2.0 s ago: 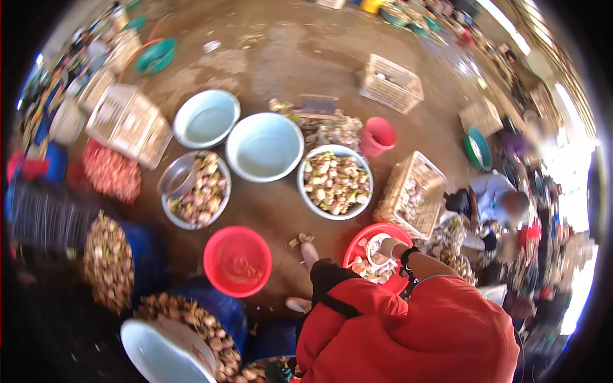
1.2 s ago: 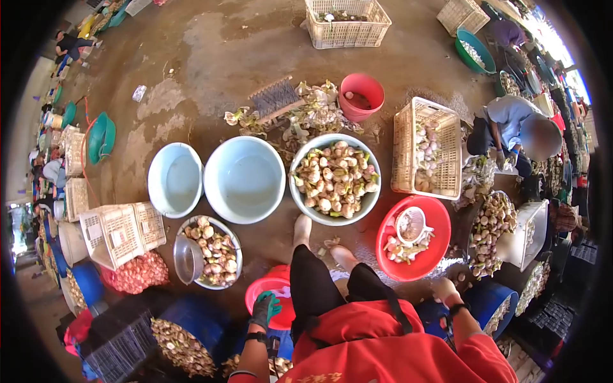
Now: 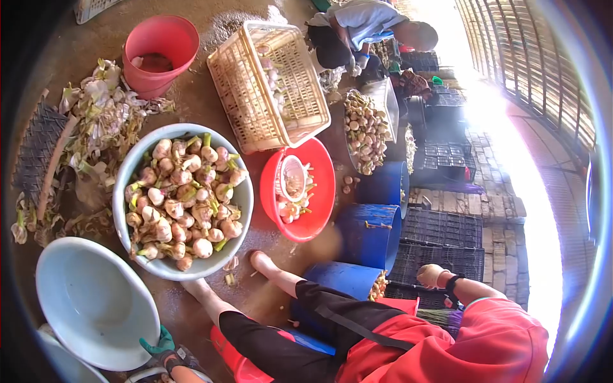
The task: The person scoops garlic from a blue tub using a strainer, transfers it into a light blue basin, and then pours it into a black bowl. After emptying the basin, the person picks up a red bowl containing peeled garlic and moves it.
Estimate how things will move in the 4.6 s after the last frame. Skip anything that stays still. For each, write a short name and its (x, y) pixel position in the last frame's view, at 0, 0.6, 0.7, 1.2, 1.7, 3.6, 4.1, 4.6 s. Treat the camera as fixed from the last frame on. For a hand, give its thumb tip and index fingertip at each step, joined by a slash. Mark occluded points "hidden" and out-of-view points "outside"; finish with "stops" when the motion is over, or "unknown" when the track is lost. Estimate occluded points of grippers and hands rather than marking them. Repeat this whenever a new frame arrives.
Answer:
large light blue basin: (98, 303) (112, 338) (132, 337) (337, 221) (380, 212) (317, 279) hidden hidden
left hand: (139, 337)/(145, 329) (142, 382)/(143, 370) outside/(165, 372) (377, 287)/(358, 286) (407, 224)/(396, 222) (409, 298)/(398, 306) unknown
right hand: (418, 278)/(418, 282) (394, 296)/(390, 297) (388, 296)/(384, 297) (398, 287)/(392, 287) (403, 288)/(397, 288) (343, 239)/(337, 241) unknown

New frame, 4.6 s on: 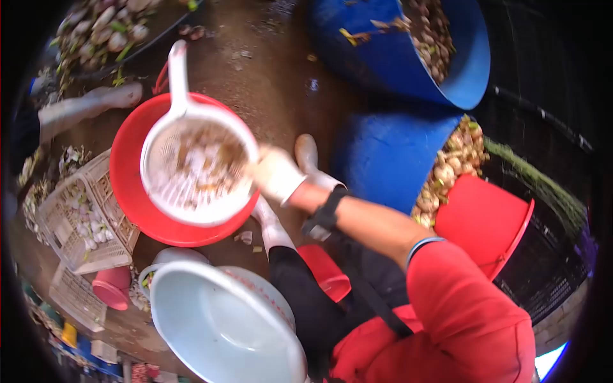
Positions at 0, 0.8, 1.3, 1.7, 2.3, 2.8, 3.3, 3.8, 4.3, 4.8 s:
large light blue basin: hidden (255, 71) (240, 57) (239, 63) (253, 79) (255, 56) (256, 56) (251, 56) (249, 56) (255, 55)
white plastic strainer: hidden (472, 38) (442, 44) (435, 45) (433, 50) stops

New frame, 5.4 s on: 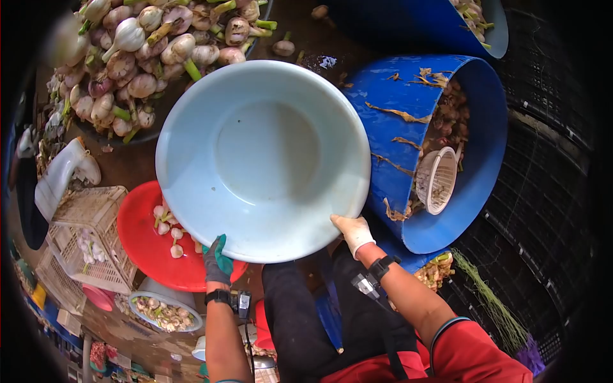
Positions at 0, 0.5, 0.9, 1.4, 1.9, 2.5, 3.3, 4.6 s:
large light blue basin: (263, 161) (251, 173) (247, 169) (260, 170) (269, 173) stops
white plastic strainer: (437, 180) (437, 180) (437, 180) (437, 180) (424, 179) (453, 181) (477, 168) (469, 156)
left hand: (222, 238)/(213, 231) (219, 263)/(211, 256) (214, 258)/(203, 249) (249, 279)/(227, 259) (449, 235)/(426, 203) (453, 168)/(454, 147) (441, 100)/(427, 73) (470, 171)/(458, 122)
right hand: (334, 217)/(338, 217) (331, 224)/(334, 217) (336, 206)/(337, 205) (448, 216)/(447, 204) (438, 188)/(434, 186) (477, 201)/(484, 181) (478, 191)/(491, 178) (479, 183)/(480, 157)

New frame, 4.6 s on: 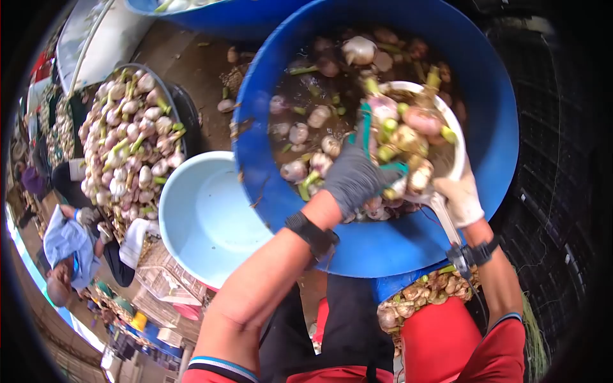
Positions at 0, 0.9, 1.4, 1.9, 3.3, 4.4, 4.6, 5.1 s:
large light blue basin: (222, 218) (222, 218) (231, 218) (216, 248) (244, 298) (270, 268) stops
white plastic strainer: (417, 142) (249, 226) (234, 226) (223, 265) (290, 294) (277, 283) (277, 283) hidden
red bowl of peeled garlic: (215, 267) (215, 267) (215, 267) (215, 267) (215, 267) (215, 267) (229, 257) (229, 255)
scoop of wet garlic bulbs: (407, 139) (212, 238) (213, 226) (188, 244) (238, 286) hidden hidden hidden
left hand: (403, 175)/(363, 108) (214, 262)/(188, 246) (207, 257)/(203, 247) (205, 294)/(201, 287) (235, 339)/(227, 329) (255, 300)/(255, 293) (259, 297)/(263, 297) (254, 290)/(255, 288)
right hand: (436, 184)/(440, 134) (244, 253)/(252, 223) (239, 253)/(238, 218) (236, 287)/(220, 253) (303, 315)/(308, 309) (277, 282)/(273, 273) (212, 290)/(205, 284) (208, 237)/(207, 227)

